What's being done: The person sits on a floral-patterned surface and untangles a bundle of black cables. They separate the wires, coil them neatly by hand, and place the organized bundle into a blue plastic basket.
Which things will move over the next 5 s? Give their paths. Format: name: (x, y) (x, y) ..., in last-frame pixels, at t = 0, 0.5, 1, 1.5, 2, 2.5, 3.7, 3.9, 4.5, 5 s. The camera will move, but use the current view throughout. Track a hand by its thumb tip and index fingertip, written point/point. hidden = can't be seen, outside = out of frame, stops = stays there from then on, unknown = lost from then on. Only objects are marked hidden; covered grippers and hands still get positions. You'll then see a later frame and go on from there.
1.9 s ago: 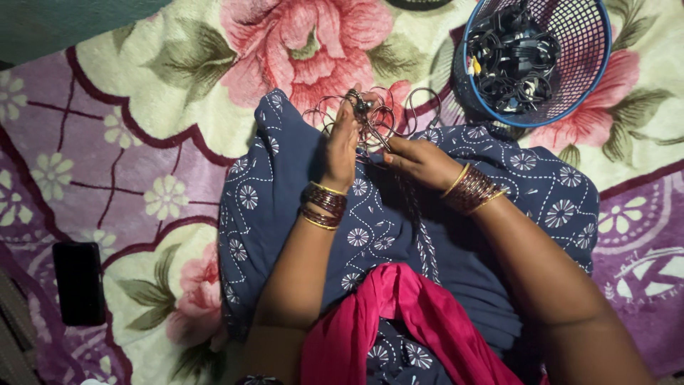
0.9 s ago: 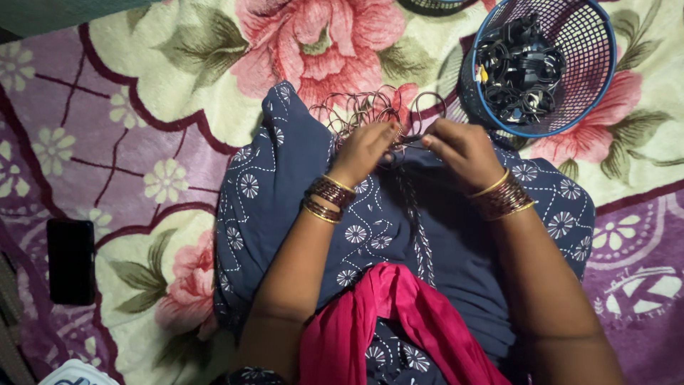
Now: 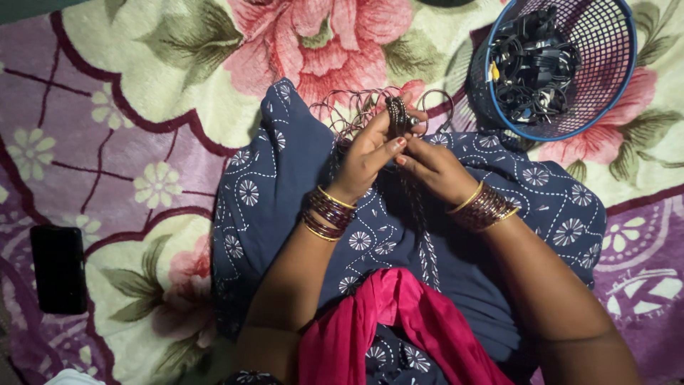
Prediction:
black-and-white braided cable: (399, 118) (385, 101) (421, 145) (396, 122) (372, 104) (400, 118) (357, 101) (374, 105) (391, 116) (370, 109)
left hand: (402, 138)/(412, 101) (404, 132)/(391, 96) (426, 155)/(428, 155) (388, 143)/(412, 122) (349, 118)/(375, 75) (413, 154)/(405, 114) (362, 116)/(361, 76) (400, 133)/(386, 100) (351, 113)/(406, 99) (292, 107)/(380, 87)
right hand: (402, 161)/(397, 149) (398, 175)/(395, 160) (442, 145)/(452, 137) (424, 148)/(416, 149) (398, 180)/(395, 173) (420, 163)/(418, 155) (402, 187)/(396, 183) (413, 186)/(408, 181) (418, 202)/(416, 197) (408, 188)/(405, 178)

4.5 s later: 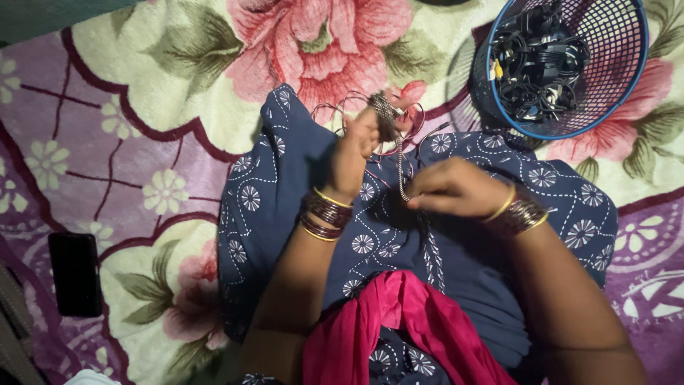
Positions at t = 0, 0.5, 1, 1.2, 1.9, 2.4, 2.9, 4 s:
black-and-white braided cable: (385, 115) (364, 109) (387, 113) (407, 141) (374, 102) (403, 143) (394, 129) (400, 126)
left hand: (342, 114)/(400, 98) (283, 110)/(373, 87) (386, 131)/(396, 119) (414, 151)/(417, 150) (369, 114)/(379, 79) (407, 161)/(401, 142) (384, 122)/(391, 138) (390, 122)/(403, 127)
right hand: (415, 202)/(413, 197) (406, 187)/(404, 177) (428, 167)/(431, 165) (448, 138)/(452, 141) (403, 158)/(400, 150) (425, 151)/(432, 144) (438, 136)/(441, 130) (418, 130)/(416, 125)

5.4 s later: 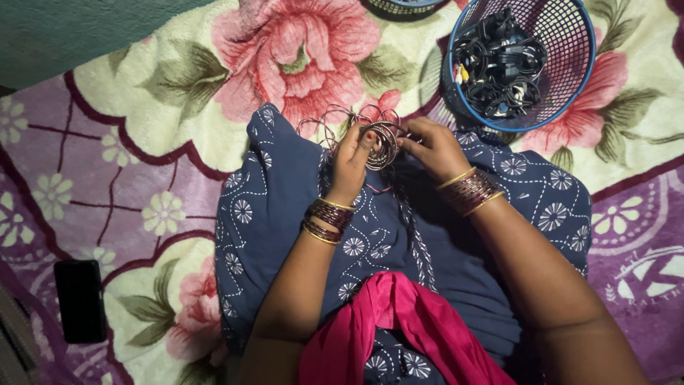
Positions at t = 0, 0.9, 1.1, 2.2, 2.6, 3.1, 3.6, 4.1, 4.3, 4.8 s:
black-and-white braided cable: (378, 145) (389, 146) (388, 145) (390, 147) (390, 137) (370, 142) (387, 151) (384, 157) stops
left hand: (372, 132)/(379, 135) (382, 136)/(381, 133) (381, 134)/(382, 131) (380, 137)/(380, 131) (384, 140)/(373, 131) (362, 131)/(356, 122) (381, 155)/(381, 129) (379, 159)/(384, 133) (376, 167)/(378, 147) (375, 151)/(366, 133)
right hand: (401, 144)/(402, 133) (410, 126)/(407, 122) (410, 128)/(407, 120) (404, 133)/(394, 130) (381, 166)/(385, 121) (391, 139)/(389, 128) (444, 105)/(442, 104) (412, 123)/(412, 117) (402, 139)/(400, 128) (424, 127)/(423, 121)

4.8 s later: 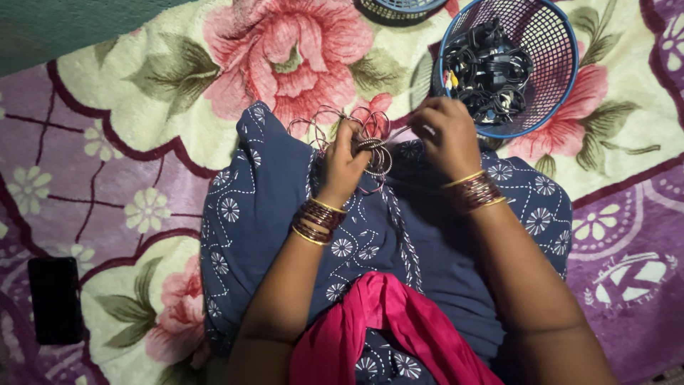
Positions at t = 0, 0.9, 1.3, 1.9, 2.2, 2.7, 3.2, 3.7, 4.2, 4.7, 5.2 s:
black-and-white braided cable: (373, 154) (379, 155) (371, 153) (375, 149) (378, 148) (381, 143) (383, 147) (369, 144) (372, 142) (385, 147) (380, 155)
left hand: (367, 148)/(359, 130) (373, 149)/(366, 132) (363, 149)/(360, 134) (371, 145)/(363, 138) (376, 146)/(370, 135) (378, 144)/(377, 136) (367, 143)/(374, 137) (361, 139)/(367, 141) (379, 147)/(380, 143) (377, 151)/(373, 132) (374, 167)/(375, 141)
right hand: (416, 126)/(416, 120) (395, 143)/(391, 138) (385, 155)/(376, 136) (377, 162)/(378, 140) (387, 151)/(386, 135) (395, 145)/(392, 129) (393, 144)/(391, 123) (377, 154)/(379, 137) (380, 145)/(388, 134) (433, 112)/(443, 99) (401, 139)/(401, 125)

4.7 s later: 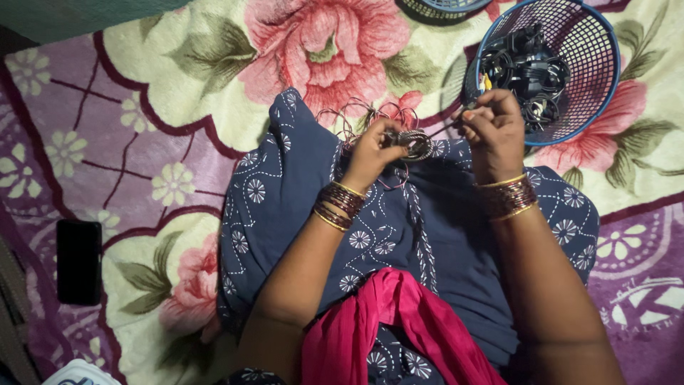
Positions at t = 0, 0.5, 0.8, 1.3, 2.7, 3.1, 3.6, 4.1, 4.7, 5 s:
black-and-white braided cable: (415, 144) (409, 152) (410, 154) (415, 146) (410, 142) (407, 141) (401, 141) (416, 147) (403, 139) (397, 149)
left hand: (405, 148)/(402, 129) (400, 164)/(404, 138) (410, 168)/(408, 148) (415, 163)/(417, 140) (412, 157)/(408, 134) (403, 147)/(402, 130) (404, 138)/(406, 130) (416, 156)/(411, 134) (409, 153)/(402, 122) (411, 156)/(405, 135)
right hand: (468, 113)/(480, 102) (433, 137)/(435, 123) (440, 135)/(444, 123) (434, 135)/(437, 129) (425, 145)/(424, 127) (412, 151)/(415, 127) (418, 138)/(422, 130) (436, 129)/(439, 120) (427, 127)/(422, 127) (413, 137)/(414, 129)

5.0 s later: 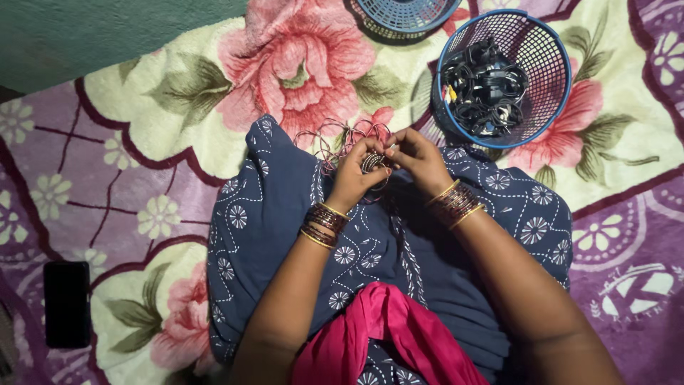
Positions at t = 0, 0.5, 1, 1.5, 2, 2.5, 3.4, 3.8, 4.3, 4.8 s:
black-and-white braided cable: (374, 165) (375, 167) (379, 167) (387, 164) (380, 158) (362, 151) (360, 154) (369, 160) (375, 163) (384, 172)
left hand: (388, 170)/(380, 151) (385, 166)/(374, 156) (381, 165)/(381, 144) (389, 163)/(387, 149) (379, 152)/(379, 147) (359, 148)/(357, 142) (355, 152)/(349, 145) (372, 157)/(367, 150) (383, 173)/(377, 153) (389, 169)/(388, 155)
right hand: (388, 152)/(388, 145) (386, 152)/(385, 147) (395, 147)/(395, 149) (421, 130)/(421, 135) (408, 142)/(410, 133) (376, 180)/(377, 166) (390, 158)/(388, 150) (383, 167)/(392, 149) (391, 167)/(390, 153) (402, 149)/(401, 141)

